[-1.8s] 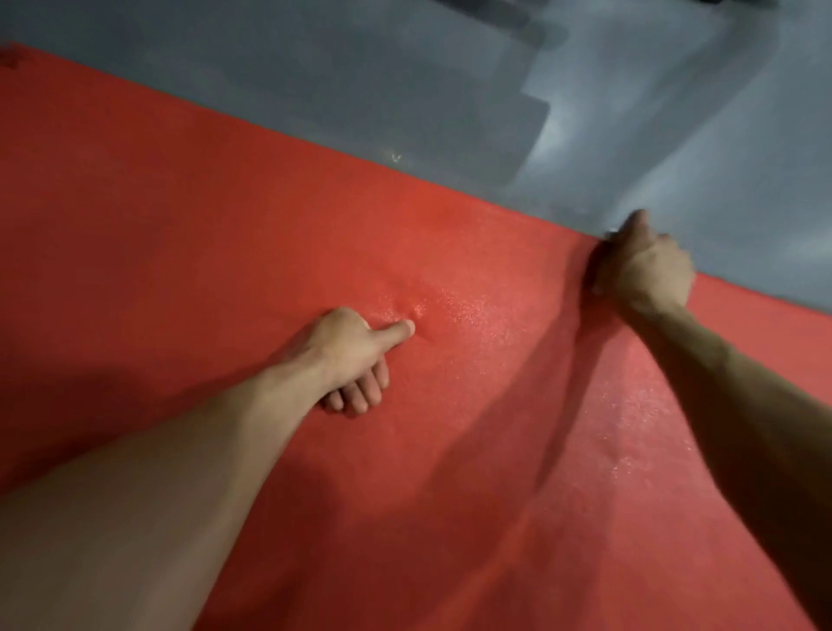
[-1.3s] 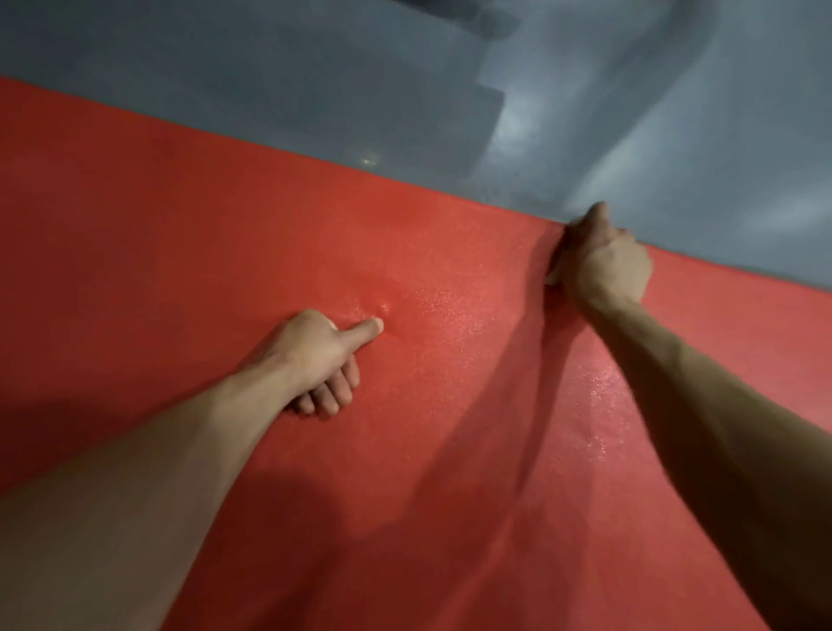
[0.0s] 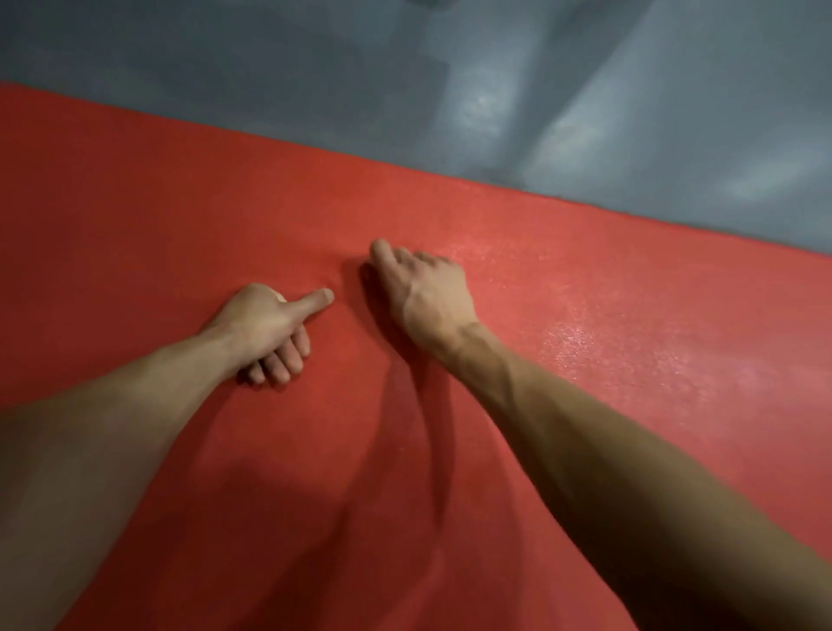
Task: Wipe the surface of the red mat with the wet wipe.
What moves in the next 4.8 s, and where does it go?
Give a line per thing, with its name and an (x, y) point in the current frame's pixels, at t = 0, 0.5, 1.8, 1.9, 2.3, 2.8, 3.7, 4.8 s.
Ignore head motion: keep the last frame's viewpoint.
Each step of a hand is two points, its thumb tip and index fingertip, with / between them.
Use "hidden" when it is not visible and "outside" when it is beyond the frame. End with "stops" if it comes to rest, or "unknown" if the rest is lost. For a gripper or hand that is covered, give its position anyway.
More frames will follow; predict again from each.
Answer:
small crumpled wet wipe: hidden hidden hidden hidden hidden (314, 511) (413, 462) (614, 618)
left hand: (333, 293)/(305, 350) (334, 294)/(306, 349) (309, 278)/(311, 352) (308, 276)/(312, 351) (304, 271)/(306, 346) (302, 273)/(297, 346) (323, 363)/(314, 424) (321, 446)/(305, 519)
right hand: (390, 276)/(390, 265) (392, 384)/(385, 373) (337, 341)/(341, 339) (323, 415)/(321, 408) (309, 355)/(309, 350) (339, 508)/(326, 499) (421, 486)/(422, 465) (618, 609)/(633, 610)

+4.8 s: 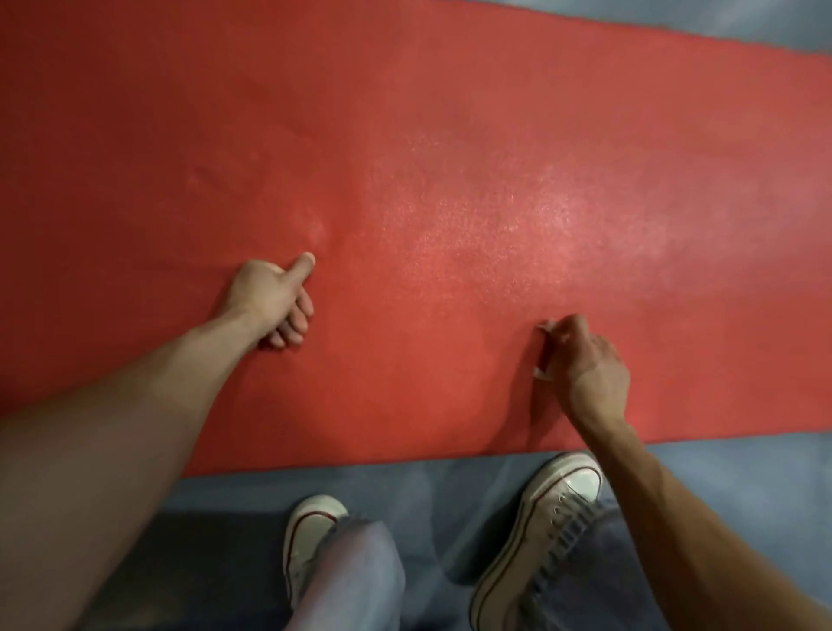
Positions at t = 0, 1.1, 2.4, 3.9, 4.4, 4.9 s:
small crumpled wet wipe: (546, 346) (470, 419) (347, 345) (310, 372) (300, 373) hidden
left hand: (309, 256)/(308, 310) (311, 257)/(310, 312) (309, 256)/(312, 308) (310, 257)/(310, 310) (280, 267)/(278, 331) (221, 309)/(211, 377)
right hand: (549, 339)/(560, 339) (471, 436)/(481, 439) (358, 365)/(354, 354) (318, 377)/(313, 368) (315, 384)/(304, 371) (278, 418)/(269, 412)

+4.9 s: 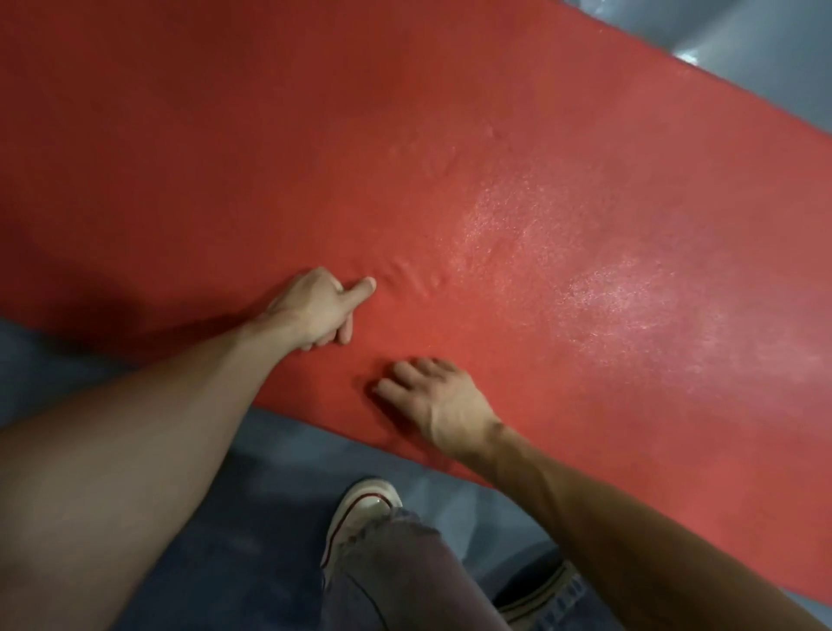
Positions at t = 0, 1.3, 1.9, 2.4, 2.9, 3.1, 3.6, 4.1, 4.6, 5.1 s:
small crumpled wet wipe: hidden (497, 487) (410, 449) (464, 368) (524, 279) (489, 230) (393, 282) (389, 282) (372, 218) (323, 249)
left hand: (373, 278)/(341, 335) (371, 280)/(341, 336) (372, 280)/(341, 335) (370, 280)/(340, 336) (370, 279)/(339, 336) (370, 279)/(339, 336) (319, 332)/(302, 362) (126, 397)/(122, 423) (190, 338)/(171, 345) (185, 337)/(157, 357)
right hand: (392, 398)/(381, 388) (520, 469)/(528, 489) (414, 452)/(423, 449) (383, 411)/(395, 404) (542, 271)/(535, 258) (490, 216)/(508, 215) (396, 276)/(410, 278) (396, 282)/(409, 283) (373, 213)/(393, 213) (306, 239)/(333, 230)

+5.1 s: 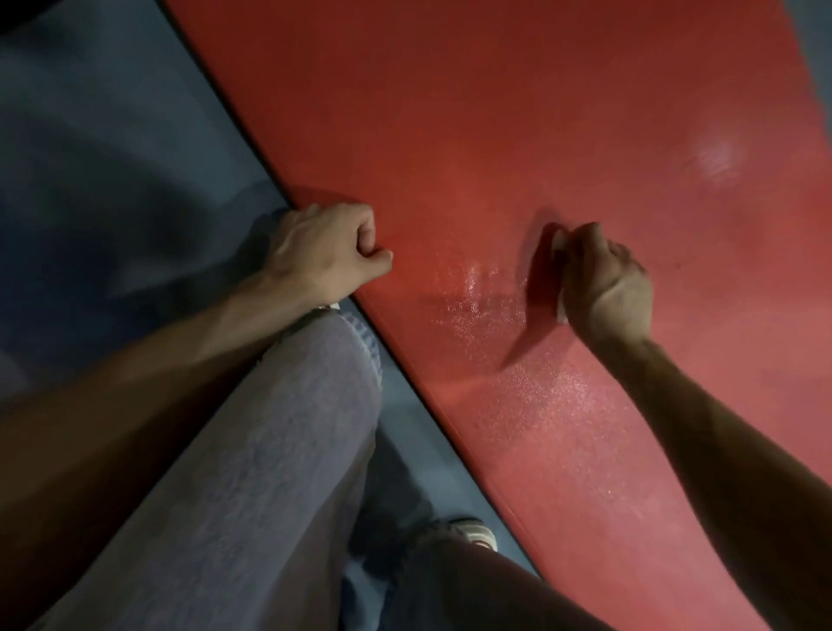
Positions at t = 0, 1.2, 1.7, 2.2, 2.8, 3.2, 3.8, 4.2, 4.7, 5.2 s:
small crumpled wet wipe: (560, 260) (449, 363) (467, 435) (425, 447) (386, 397) (418, 416) (389, 351) (461, 253) (460, 308) (501, 300)
left hand: (391, 248)/(359, 249) (386, 246)/(364, 247) (384, 240)/(362, 245) (384, 238)/(358, 246) (387, 216)/(363, 250) (349, 175)/(346, 207) (362, 193)/(349, 205) (374, 204)/(363, 213) (473, 195)/(462, 201) (518, 186)/(472, 201)
right hand: (565, 245)/(575, 249) (455, 391)/(457, 360) (479, 441)/(469, 427) (453, 449)/(436, 436) (388, 382)/(385, 381) (438, 411)/(418, 401) (408, 336)/(391, 326) (486, 251)/(479, 245) (485, 310)/(478, 291) (521, 304)/(520, 311)

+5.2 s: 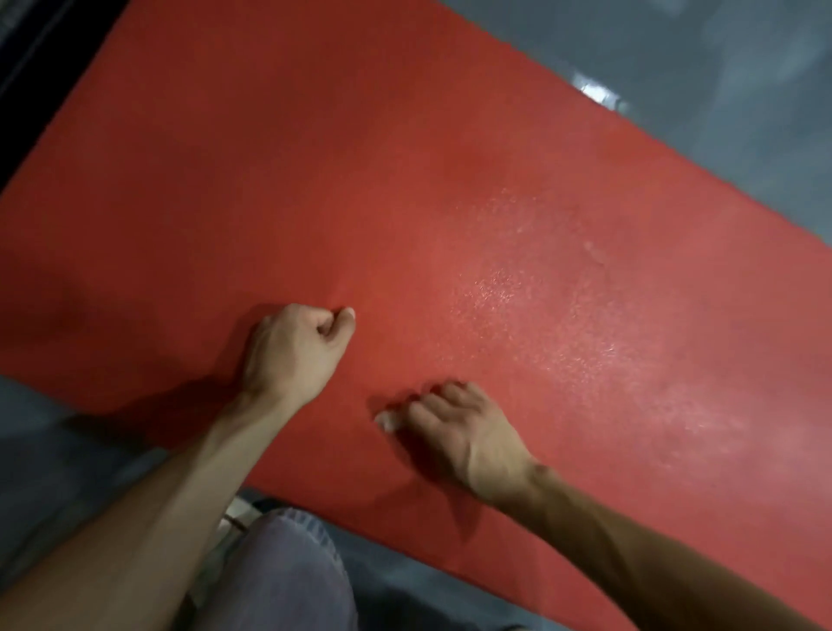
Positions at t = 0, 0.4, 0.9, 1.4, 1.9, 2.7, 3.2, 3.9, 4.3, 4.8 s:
small crumpled wet wipe: (389, 420) (488, 361) (589, 206) (592, 170) (600, 123) (664, 134) (619, 103) (591, 91) (485, 135) (626, 102)
left hand: (348, 308)/(308, 351) (352, 307)/(313, 355) (440, 268)/(383, 273) (453, 220)/(403, 265) (457, 213)/(406, 259) (455, 210)/(406, 258) (453, 208)/(407, 257) (452, 207)/(406, 256) stops
right hand: (408, 415)/(414, 417) (507, 377)/(511, 373) (597, 213)/(606, 226) (601, 182)/(608, 193) (594, 133)/(598, 141) (664, 134)/(684, 152) (625, 99)/(648, 114) (595, 94)/(604, 109) (496, 141)/(507, 159) (628, 105)/(638, 120)

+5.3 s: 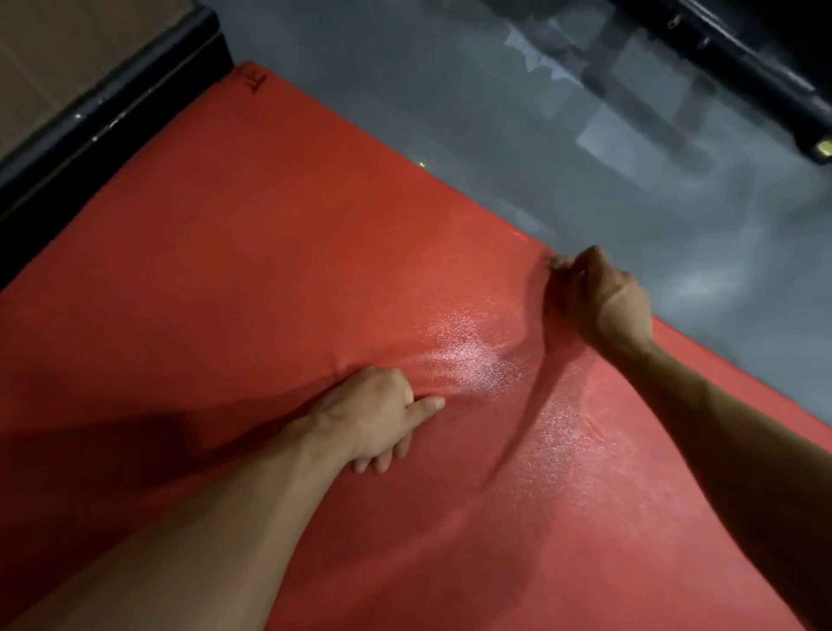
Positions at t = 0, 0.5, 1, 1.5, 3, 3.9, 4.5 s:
small crumpled wet wipe: (559, 263) (532, 243) (538, 233) (494, 219) outside outside outside
left hand: (445, 394)/(400, 449) (446, 393)/(402, 449) (445, 390)/(400, 447) (442, 392)/(399, 447) outside outside outside
right hand: (567, 264)/(580, 273) (540, 243)/(554, 254) (540, 228)/(564, 234) (495, 219)/(512, 230) outside outside outside

